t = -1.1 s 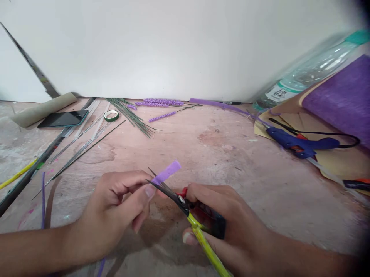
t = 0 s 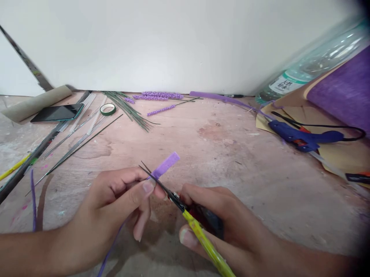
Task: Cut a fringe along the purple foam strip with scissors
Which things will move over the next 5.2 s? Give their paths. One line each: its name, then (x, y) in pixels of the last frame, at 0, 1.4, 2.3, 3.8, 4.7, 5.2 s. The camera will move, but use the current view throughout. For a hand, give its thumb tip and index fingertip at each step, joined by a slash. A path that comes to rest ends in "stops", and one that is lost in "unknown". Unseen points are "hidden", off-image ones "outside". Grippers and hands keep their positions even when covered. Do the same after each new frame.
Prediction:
left hand: (156, 179)/(150, 213) (155, 186)/(158, 211) (152, 184)/(160, 205) (154, 190)/(145, 229) (157, 189)/(165, 211) (158, 189)/(165, 211)
right hand: (171, 234)/(175, 236) (173, 229)/(184, 233) (170, 240)/(200, 235) (174, 243)/(205, 236) (178, 243)/(176, 236) (176, 237)/(175, 233)

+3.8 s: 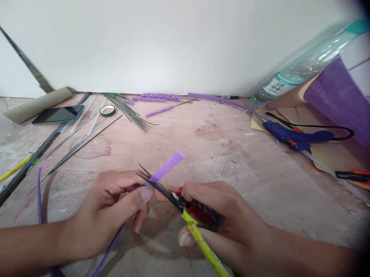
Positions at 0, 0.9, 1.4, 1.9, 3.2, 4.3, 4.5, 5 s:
long purple foam strip: (156, 177) (154, 176) (154, 176) (156, 177) (153, 177) (149, 173) (153, 175) (156, 178)
left hand: (152, 186)/(143, 223) (155, 186)/(162, 206) (156, 186)/(162, 206) (155, 186)/(166, 207) (154, 187)/(159, 209) (149, 178)/(148, 207) (153, 182)/(145, 219) (154, 186)/(141, 229)
right hand: (171, 235)/(199, 229) (174, 234)/(173, 229) (173, 229)/(171, 226) unknown

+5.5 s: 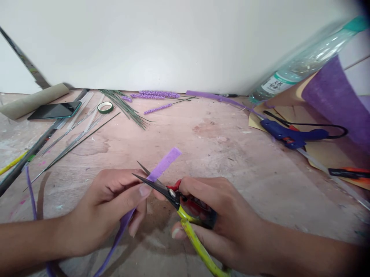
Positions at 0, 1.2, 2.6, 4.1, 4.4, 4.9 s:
left hand: (153, 183)/(142, 227) (152, 182)/(158, 204) (152, 186)/(156, 214) (152, 183)/(159, 208) (152, 185)/(152, 216) (154, 182)/(150, 213)
right hand: (167, 225)/(195, 219) (170, 217)/(201, 221) (173, 229)/(178, 227) (166, 236)/(181, 224) (167, 240)/(183, 227) (172, 235)/(168, 227)

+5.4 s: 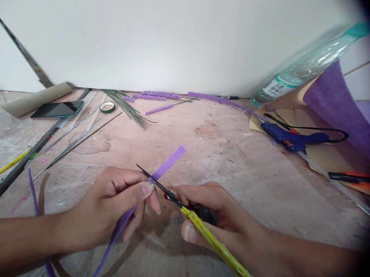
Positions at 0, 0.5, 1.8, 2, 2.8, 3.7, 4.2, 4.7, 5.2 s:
left hand: (156, 182)/(155, 215) (154, 182)/(160, 208) (155, 183)/(154, 210) (154, 182)/(156, 208) (153, 181)/(160, 206) (155, 183)/(164, 207) (156, 183)/(163, 212) (157, 185)/(166, 210) (153, 184)/(164, 204)

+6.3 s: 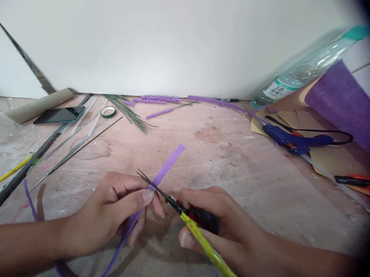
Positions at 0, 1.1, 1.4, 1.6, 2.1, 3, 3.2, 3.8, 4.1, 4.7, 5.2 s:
long purple foam strip: (153, 185) (152, 181) (153, 180) (153, 177) (153, 184) (153, 188) (153, 185) (149, 180) (152, 181) (153, 184) (154, 185)
left hand: (155, 190)/(162, 217) (153, 189)/(160, 211) (153, 187)/(162, 211) (152, 185)/(159, 205) (155, 193)/(165, 216) (156, 195)/(156, 226) (157, 191)/(156, 220) (153, 188)/(157, 209) (153, 190)/(158, 208) (156, 192)/(157, 214) (158, 194)/(156, 216)
right hand: (170, 240)/(169, 231) (162, 235)/(191, 229) (165, 230)/(183, 229) (167, 232)/(183, 228) (166, 237)/(183, 231) (171, 252)/(165, 233) (172, 246)/(180, 239) (168, 237)/(193, 232) (164, 235)/(192, 229) (171, 248)/(175, 234) (171, 249)/(177, 235)

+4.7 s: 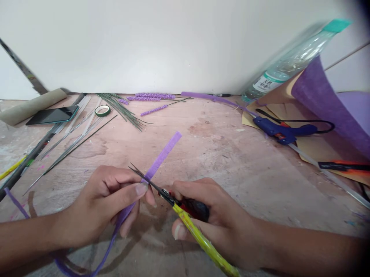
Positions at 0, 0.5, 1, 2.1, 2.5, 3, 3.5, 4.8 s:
left hand: (150, 184)/(151, 205) (151, 185)/(151, 207) (145, 176)/(146, 198) (150, 181)/(152, 205) (151, 183)/(153, 204) (147, 180)/(153, 199) stops
right hand: (164, 234)/(169, 222) (164, 234)/(170, 223) (161, 226)/(187, 218) (164, 226)/(180, 222) (163, 230)/(173, 222) (161, 228)/(187, 218) (161, 226)/(187, 220) (166, 221)/(188, 220)

